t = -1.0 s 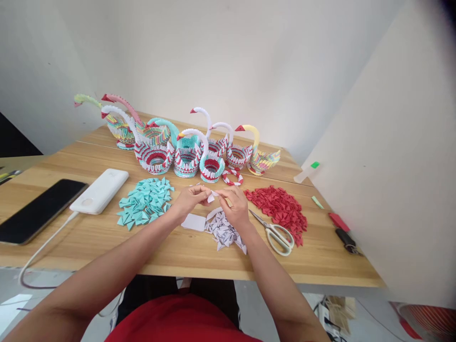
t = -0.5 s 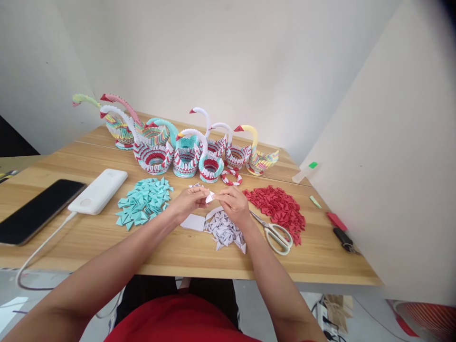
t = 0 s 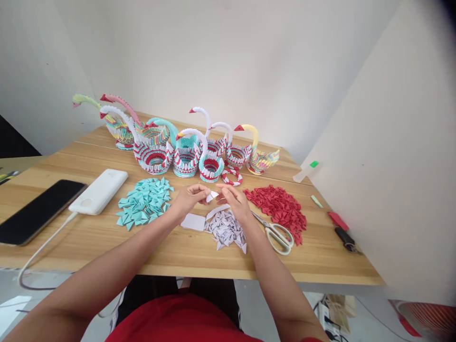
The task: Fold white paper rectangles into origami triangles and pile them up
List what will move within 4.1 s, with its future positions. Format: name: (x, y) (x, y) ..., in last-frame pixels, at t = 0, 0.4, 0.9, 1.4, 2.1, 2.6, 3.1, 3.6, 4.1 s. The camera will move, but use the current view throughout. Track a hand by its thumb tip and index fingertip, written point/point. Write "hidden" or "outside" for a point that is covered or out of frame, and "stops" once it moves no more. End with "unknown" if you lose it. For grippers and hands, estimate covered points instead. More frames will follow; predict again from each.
left hand: (212, 191)/(210, 195) (214, 195)/(212, 199) (214, 196)/(212, 201) (214, 201)/(212, 206) (213, 192)/(212, 198) (213, 194)/(212, 201) (213, 196)/(211, 202) (214, 195)/(211, 200) (217, 198)/(213, 201)
right hand: (222, 190)/(215, 186) (215, 194)/(215, 195) (216, 196)/(216, 198) (219, 193)/(219, 199) (220, 192)/(217, 194) (218, 193)/(218, 195) (218, 192)/(219, 195) (219, 192)/(218, 186) (217, 193)/(222, 198)

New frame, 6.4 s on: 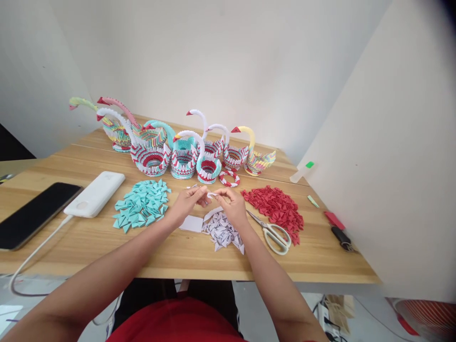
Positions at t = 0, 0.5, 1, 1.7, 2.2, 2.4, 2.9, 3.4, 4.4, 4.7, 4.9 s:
left hand: (209, 189)/(210, 199) (212, 195)/(209, 199) (210, 194)/(208, 201) (212, 195)/(207, 202) (212, 195)/(208, 202) (211, 194)/(207, 201) (211, 196)/(205, 203) (211, 199)/(210, 206) (210, 197)/(207, 205) (212, 202)/(213, 202) (212, 202)/(213, 202)

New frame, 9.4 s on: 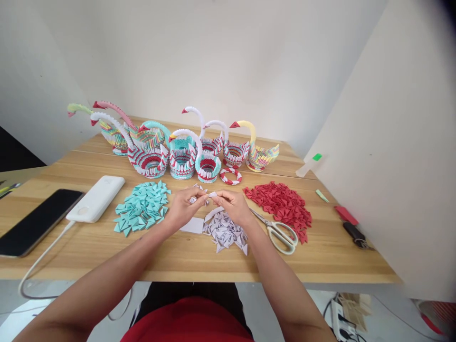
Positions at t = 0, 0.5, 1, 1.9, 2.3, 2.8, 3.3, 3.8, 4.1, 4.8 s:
right hand: (213, 197)/(211, 202) (215, 195)/(214, 203) (216, 194)/(211, 196) (214, 196)/(209, 196) (217, 192)/(216, 192) (212, 196)/(213, 199) (212, 198)/(214, 201) (214, 197)/(213, 184) stops

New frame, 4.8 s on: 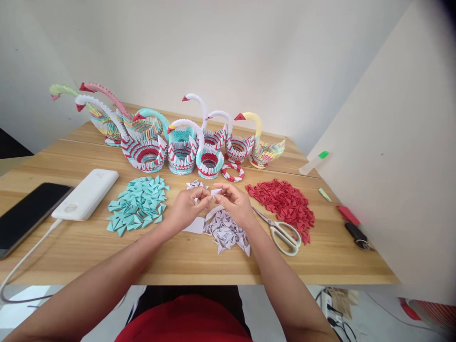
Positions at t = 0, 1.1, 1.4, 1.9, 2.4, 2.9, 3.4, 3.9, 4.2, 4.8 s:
right hand: (217, 196)/(214, 186) (216, 193)/(217, 197) (215, 194)/(216, 198) (223, 193)/(219, 194) (220, 198)/(214, 198) (219, 198)/(214, 200) (218, 199)/(213, 201) (218, 197)/(215, 200) (217, 197)/(216, 200) (218, 197)/(220, 195)

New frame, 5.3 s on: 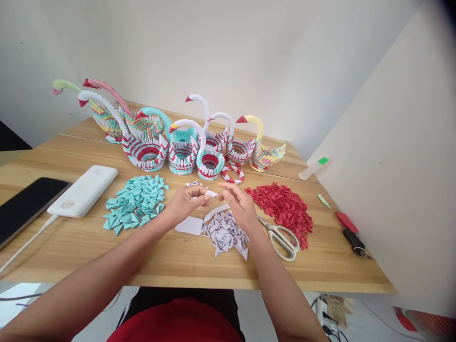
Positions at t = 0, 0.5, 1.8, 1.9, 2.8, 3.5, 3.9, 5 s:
left hand: (211, 196)/(209, 202) (212, 196)/(212, 201) (212, 196)/(208, 204) (212, 197)/(207, 205) (213, 196)/(212, 205) (211, 196)/(207, 191) (211, 200)/(211, 194) (212, 197)/(212, 200)
right hand: (223, 193)/(218, 186) (223, 192)/(221, 196) (218, 194)/(219, 201) (218, 194)/(218, 201) (218, 193)/(220, 203) (217, 196)/(214, 190) stops

